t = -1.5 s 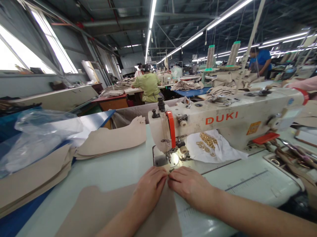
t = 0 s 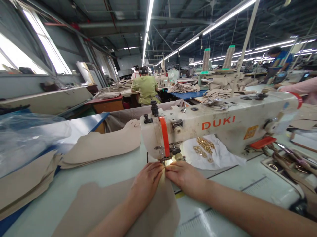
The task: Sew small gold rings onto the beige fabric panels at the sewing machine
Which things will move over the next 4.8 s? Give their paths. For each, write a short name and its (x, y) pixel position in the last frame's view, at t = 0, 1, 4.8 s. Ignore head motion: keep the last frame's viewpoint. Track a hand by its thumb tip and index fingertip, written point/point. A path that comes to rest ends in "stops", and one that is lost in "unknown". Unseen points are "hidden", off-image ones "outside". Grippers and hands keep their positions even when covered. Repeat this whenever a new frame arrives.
beige fabric panel: (119, 209) (122, 201) (90, 151)
beige fabric panel: (26, 179) (26, 179) outside
right hand: (169, 181)/(166, 178) (168, 186)/(168, 184) (154, 236)/(141, 215)

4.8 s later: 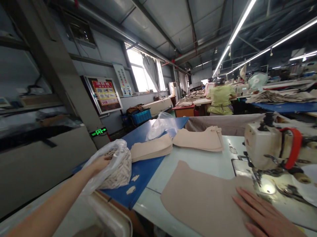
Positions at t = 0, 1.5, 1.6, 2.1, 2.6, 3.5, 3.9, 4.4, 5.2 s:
beige fabric panel: (208, 201) (209, 178) stops
small beige fabric tab: hidden (246, 193) (259, 194) (259, 183) (258, 184) (265, 188) (259, 184) (263, 186) (261, 186)
small gold ring: hidden hidden hidden hidden outside (269, 188) (262, 184) (267, 186) (267, 186)
left hand: (117, 151)/(117, 156) (246, 195)/(242, 190) (256, 196)/(253, 194) (259, 185)/(255, 189) (259, 186)/(257, 190) (264, 190)/(266, 196) (262, 185)/(256, 188) (263, 187)/(263, 193) (258, 187)/(261, 195)
right hand: (247, 224)/(233, 199) (254, 201)/(245, 196) (264, 199)/(260, 201) outside outside/(312, 180) (272, 188)/(268, 185) (267, 185)/(259, 184) (269, 188)/(266, 186) (267, 189)/(263, 187)

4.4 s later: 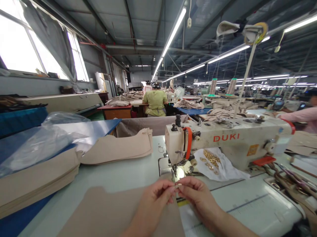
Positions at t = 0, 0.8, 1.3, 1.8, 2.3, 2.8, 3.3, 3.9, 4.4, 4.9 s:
small gold ring: (178, 186) (179, 185) (178, 186) (178, 190) (176, 189) (177, 189) (174, 184) (172, 189) (173, 187) hidden
left hand: (176, 188)/(176, 194) (173, 190)/(175, 196) (173, 191)/(176, 194) (172, 195)/(176, 198) (174, 193)/(176, 201) (177, 191)/(173, 186) (176, 186)/(174, 184) (171, 195)/(169, 195) (175, 191)/(169, 192) (172, 191)/(169, 193)
right hand: (179, 188)/(178, 185) (178, 189)/(177, 187) (178, 191)/(179, 191) (182, 194)/(181, 194) (180, 191)/(180, 194) (177, 191)/(179, 194) (177, 186)/(178, 185) (175, 195)/(176, 193) (178, 188)/(180, 191) (176, 192)/(178, 188)

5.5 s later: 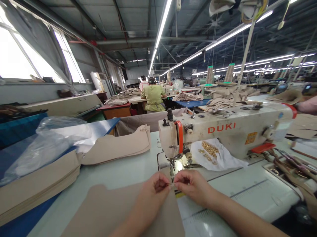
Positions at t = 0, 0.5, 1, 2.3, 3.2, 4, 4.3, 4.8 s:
beige fabric panel: (120, 212) (123, 219) (122, 222) (129, 213) (128, 214) (129, 215) (127, 216) (126, 216)
small beige fabric tab: (172, 186) (169, 182) (170, 175) (173, 181) stops
left hand: (170, 186)/(168, 185) (163, 196)/(164, 177) (171, 181)/(172, 186) (170, 180)/(172, 187) (172, 180)/(172, 186) (172, 181)/(173, 187) (171, 181)/(174, 185) (169, 181)/(173, 185)
right hand: (177, 186)/(176, 188) (171, 183)/(174, 184) (174, 180)/(175, 182) (177, 199)/(175, 198) (177, 198)/(173, 196) (177, 197)/(173, 195) (177, 195)/(174, 193) (176, 195)/(175, 193)

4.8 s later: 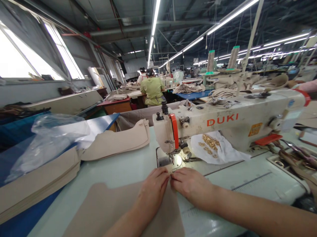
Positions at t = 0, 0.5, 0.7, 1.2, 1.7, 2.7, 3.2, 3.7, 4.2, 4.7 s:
beige fabric panel: (124, 211) (132, 195) (132, 192) (132, 191) (132, 188) (131, 192) (131, 190) (131, 190) (111, 220) (65, 167)
small beige fabric tab: (170, 173) (173, 161) (173, 160) (172, 160) (172, 159) (172, 163) (172, 162) (173, 160) (162, 173) hidden
left hand: (167, 176)/(172, 180) (171, 165)/(174, 168) (170, 164)/(174, 166) (170, 162)/(174, 165) (169, 163)/(174, 165) (169, 168)/(174, 165) (168, 168)/(174, 163) (169, 165)/(175, 162) (158, 200)/(161, 177) (53, 164)/(66, 144)
right hand: (175, 189)/(174, 187) (177, 175)/(177, 174) (177, 174)/(176, 172) (177, 173)/(174, 171) (176, 173)/(175, 171) (176, 177)/(174, 177) (176, 175)/(175, 175) (176, 175)/(174, 175) (170, 199)/(168, 198) (170, 192)/(163, 189)

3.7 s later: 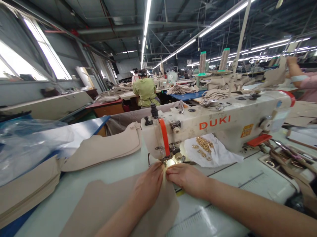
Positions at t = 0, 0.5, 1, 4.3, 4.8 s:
beige fabric panel: (118, 206) outside (17, 194) (93, 152) (93, 152)
beige fabric panel: (28, 181) (28, 181) (28, 181) (93, 234) (119, 200)
small beige fabric tab: (165, 168) (153, 184) hidden hidden hidden
left hand: (161, 174)/(168, 169) (149, 215)/(152, 188) (14, 186)/(35, 159) unknown
right hand: (169, 184)/(167, 184) (162, 213)/(160, 212) (162, 205)/(154, 202) outside/(130, 215) (164, 201)/(167, 194)

